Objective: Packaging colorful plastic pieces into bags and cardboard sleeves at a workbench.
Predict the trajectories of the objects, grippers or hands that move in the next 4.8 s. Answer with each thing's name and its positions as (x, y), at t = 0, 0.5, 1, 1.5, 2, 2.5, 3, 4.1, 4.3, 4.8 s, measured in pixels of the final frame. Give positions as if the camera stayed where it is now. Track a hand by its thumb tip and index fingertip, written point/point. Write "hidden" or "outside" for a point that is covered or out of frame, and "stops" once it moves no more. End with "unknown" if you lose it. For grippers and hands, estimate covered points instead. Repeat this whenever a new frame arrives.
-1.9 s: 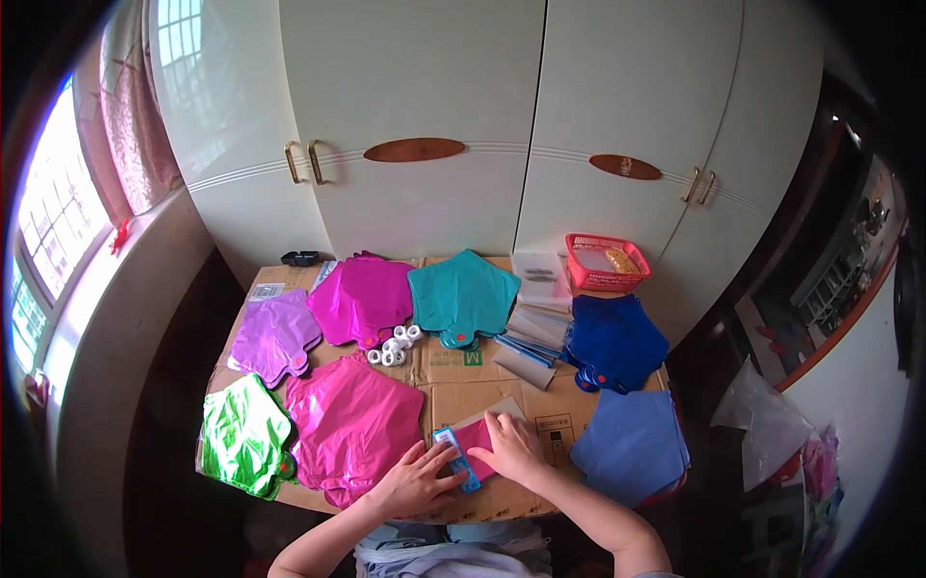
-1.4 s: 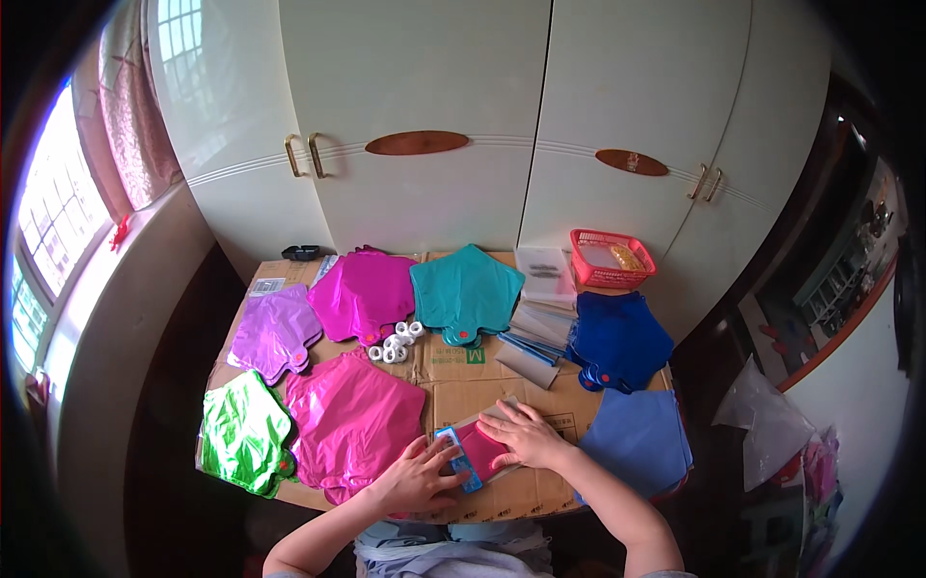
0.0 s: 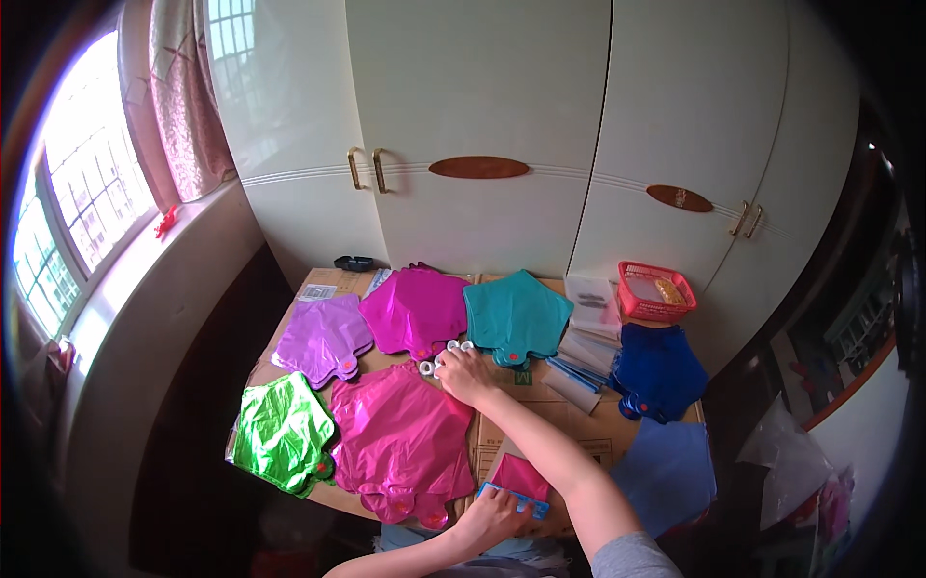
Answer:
folded pink and blue foil balloons: (521, 478) (524, 479) (521, 478) (522, 478) (519, 477) (533, 412) (537, 445) (522, 480) (529, 492) (534, 491)
cardboard card with blue header: (521, 471) (522, 462) (524, 463) (528, 461) (527, 461) (523, 455) (514, 420) (500, 400) stops
small white ribbon roll: (440, 368) (529, 445) (525, 453) hidden hidden hidden (550, 453) (577, 469) (586, 409) (467, 363)
left hand: (513, 517)/(529, 500) (515, 518)/(530, 501) (511, 517)/(529, 503) (509, 518)/(529, 503) (507, 517)/(528, 503) (505, 519)/(528, 498) (506, 474)/(510, 465) (506, 475)/(500, 446) (514, 485)/(510, 455) (519, 486)/(515, 456)
right hand: (440, 375)/(440, 374) (532, 449)/(532, 444) (527, 460)/(530, 445) (523, 465)/(522, 462) (520, 478)/(517, 467) (546, 418)/(546, 407) (551, 467)/(547, 462) (578, 477)/(574, 474) (580, 415)/(584, 412) (472, 368)/(470, 364)

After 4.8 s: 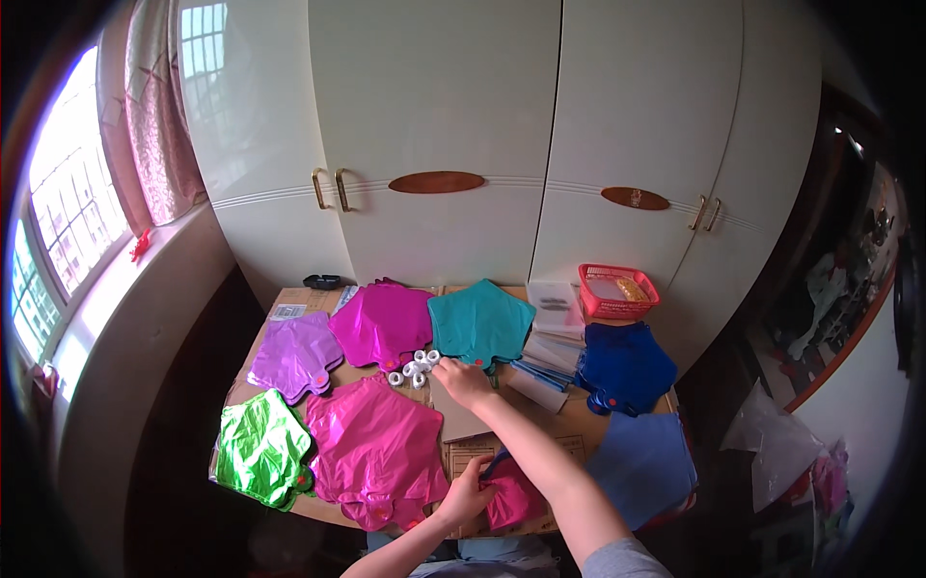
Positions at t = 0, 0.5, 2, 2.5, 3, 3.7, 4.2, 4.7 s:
folded pink and blue foil balloons: (511, 491) (515, 485) (514, 469) (513, 471) (513, 469) (515, 473) (521, 474) (510, 463)
left hand: (496, 487)/(490, 458) (501, 482)/(496, 454) (487, 441)/(486, 419) (485, 466)/(486, 443) (494, 491)/(488, 441) (508, 505)/(515, 458) (513, 519)/(519, 463) (511, 515)/(510, 467)
right hand: (441, 376)/(439, 372) (515, 453)/(523, 436) (500, 484)/(506, 457) (501, 484)/(505, 458) (506, 487)/(511, 453) (546, 459)/(552, 446) (552, 462)/(570, 451) (522, 494)/(528, 460)

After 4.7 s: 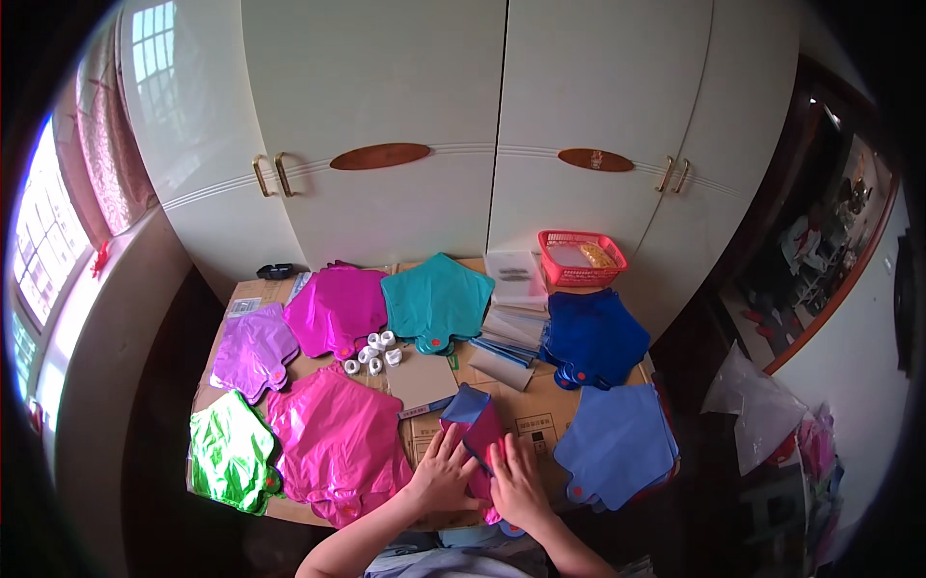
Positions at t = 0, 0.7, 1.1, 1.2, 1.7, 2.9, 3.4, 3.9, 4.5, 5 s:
left hand: (485, 500)/(480, 450) (468, 442)/(460, 437) (459, 439)/(453, 434) (459, 439)/(453, 435) (456, 438)/(451, 432) (475, 416)/(482, 396) (473, 465)/(476, 451) (480, 464)/(482, 443) stops
right hand: (494, 478)/(497, 443) (486, 479)/(486, 450) (485, 482)/(488, 457) (486, 483)/(489, 460) (486, 488)/(487, 463) (485, 488)/(487, 462) (491, 491)/(494, 468) (512, 470)/(507, 454) (527, 500)/(511, 486) (541, 523)/(527, 504)

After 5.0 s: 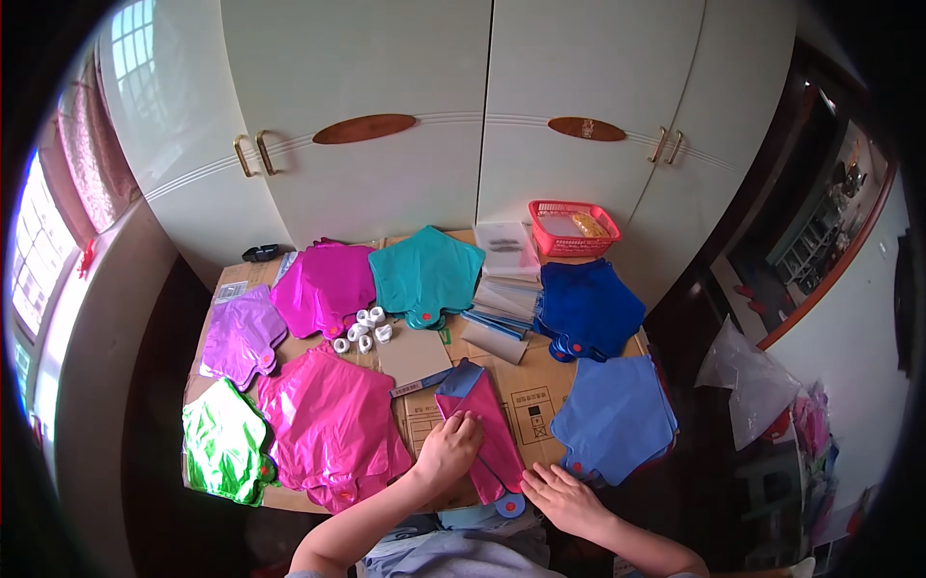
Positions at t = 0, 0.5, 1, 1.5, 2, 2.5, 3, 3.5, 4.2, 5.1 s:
folded pink and blue foil balloons: (482, 433) (478, 430) (482, 429) (484, 425) (479, 424) (485, 449) (502, 458) (502, 467) (500, 464) (496, 477)
left hand: (474, 441)/(478, 418) (471, 441)/(477, 417) (467, 419)/(439, 387) (467, 434)/(451, 420) (462, 438)/(453, 424) (459, 448)/(465, 435) (457, 461)/(471, 438) (457, 468)/(472, 437) (470, 502)/(486, 452) (469, 498)/(480, 482)
right hand: (541, 500)/(526, 481) (498, 460)/(493, 449) (496, 463)/(487, 445) (491, 458)/(479, 441) (495, 449)/(498, 427) (493, 449)/(496, 429) (494, 455)/(500, 428) (509, 440)/(488, 431) (519, 456)/(489, 433) (519, 487)/(504, 470)

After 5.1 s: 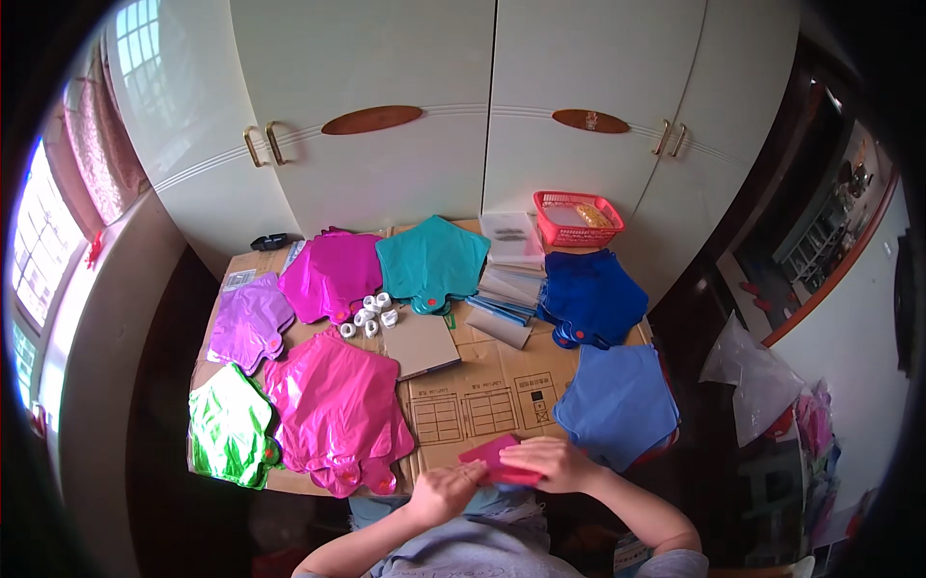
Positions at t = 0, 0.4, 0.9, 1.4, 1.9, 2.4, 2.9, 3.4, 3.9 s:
folded pink and blue foil balloons: (499, 461) (483, 443) (480, 441) (476, 441) (474, 441) (476, 445) (509, 416) (503, 406) (498, 439)
cardboard card with blue header: (421, 345) (421, 345) (421, 345) (421, 345) (421, 345) (421, 345) (425, 345) (458, 406) (465, 379)
small white ribbon roll: (389, 318) (389, 318) (389, 318) (389, 318) (389, 318) (389, 318) (389, 318) (474, 361) (475, 354)
left hand: (472, 482)/(483, 466) (453, 444)/(455, 440) (449, 441)/(451, 438) (445, 438)/(447, 435) (447, 439)/(448, 437) (444, 433)/(450, 434) (425, 376)/(423, 368) (438, 437)/(440, 423) (470, 369)/(477, 360)
right hand: (521, 472)/(507, 454) (506, 437)/(503, 437) (508, 425)/(507, 421) (498, 433)/(502, 430) (499, 429)/(500, 425) (499, 430)/(504, 429) (537, 398)/(544, 410) (530, 380)/(535, 392) (513, 417)/(509, 415)

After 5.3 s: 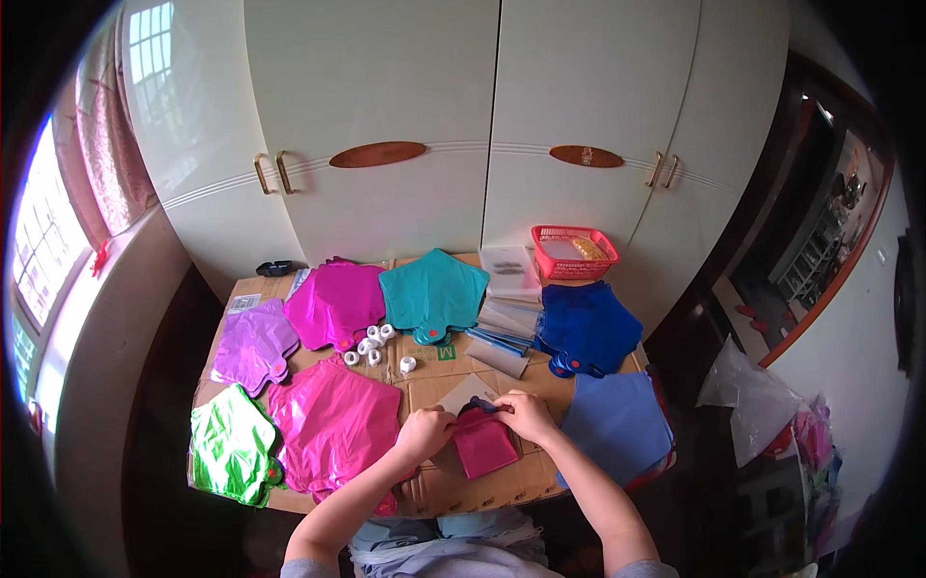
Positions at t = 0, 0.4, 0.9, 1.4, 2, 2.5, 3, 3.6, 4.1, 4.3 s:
cardboard card with blue header: (463, 406) (463, 406) (463, 406) (463, 406) (463, 406) (463, 406) (463, 406) (463, 406) (454, 422) (451, 421)
left hand: (455, 426)/(455, 421) (452, 440)/(459, 428) (455, 430)/(448, 424) (455, 433)/(456, 427) (456, 433)/(454, 428) (453, 442)/(457, 437) (455, 455)/(456, 448) (443, 469)/(451, 440) (424, 476)/(426, 459) (428, 473)/(431, 455)
right hand: (494, 414)/(494, 406) (503, 411)/(498, 411) (501, 413)/(498, 413) (503, 414)/(499, 415) (497, 416)/(493, 408) (489, 426)/(489, 426) (492, 443)/(483, 426) (480, 467)/(482, 429) (486, 479)/(477, 444) (489, 457)/(483, 441)

